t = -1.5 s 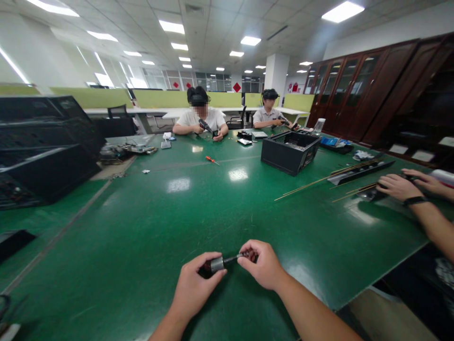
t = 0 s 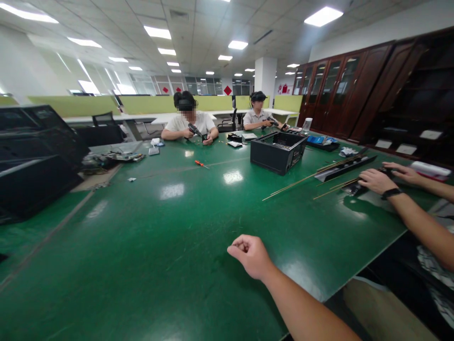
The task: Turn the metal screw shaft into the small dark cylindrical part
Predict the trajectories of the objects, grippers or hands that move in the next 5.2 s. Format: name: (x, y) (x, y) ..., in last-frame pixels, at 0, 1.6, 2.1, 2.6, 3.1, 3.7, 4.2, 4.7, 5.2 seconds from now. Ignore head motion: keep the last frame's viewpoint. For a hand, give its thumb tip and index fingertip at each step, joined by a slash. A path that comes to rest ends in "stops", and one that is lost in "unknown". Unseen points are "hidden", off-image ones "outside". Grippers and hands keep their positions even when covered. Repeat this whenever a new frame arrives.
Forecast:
right hand: (228, 250)/(232, 254) (220, 275)/(215, 277) (220, 278)/(215, 278) (223, 272)/(219, 256) (227, 268)/(221, 258) (224, 268)/(222, 262) stops

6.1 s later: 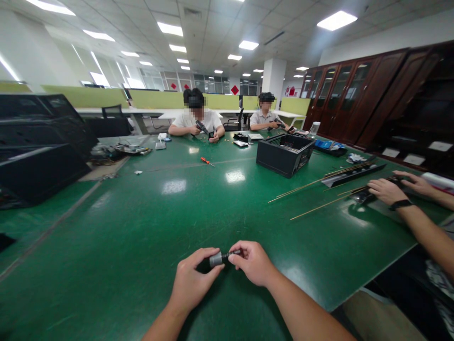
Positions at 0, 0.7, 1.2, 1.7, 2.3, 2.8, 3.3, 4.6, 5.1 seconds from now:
right hand: (229, 259)/(228, 257) (230, 257)/(229, 256) (232, 256)/(230, 255) (232, 256)/(231, 255) (233, 255)/(232, 254) (233, 255)/(232, 253) (234, 254)/(233, 253) stops

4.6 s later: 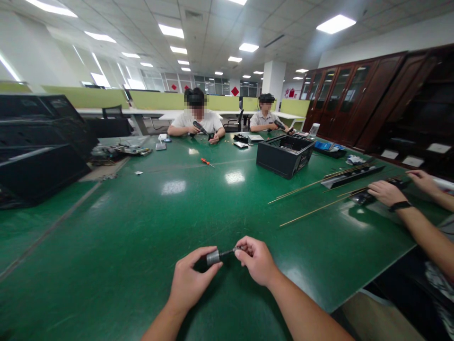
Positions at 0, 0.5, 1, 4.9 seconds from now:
right hand: (236, 253)/(235, 253) (236, 252)/(236, 252) (238, 251)/(237, 251) (228, 276)/(224, 278)

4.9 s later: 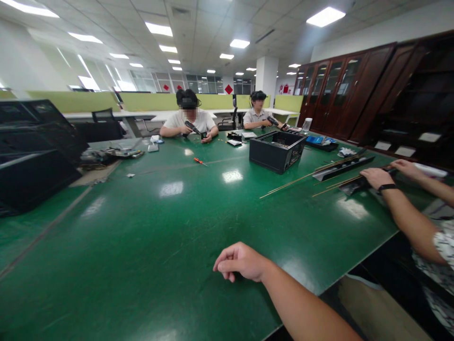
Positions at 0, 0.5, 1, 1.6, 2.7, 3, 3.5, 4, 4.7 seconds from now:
right hand: (216, 270)/(215, 272) (215, 272)/(215, 274) (216, 268)/(223, 259) (220, 266)/(219, 255) (218, 269)/(220, 263) stops

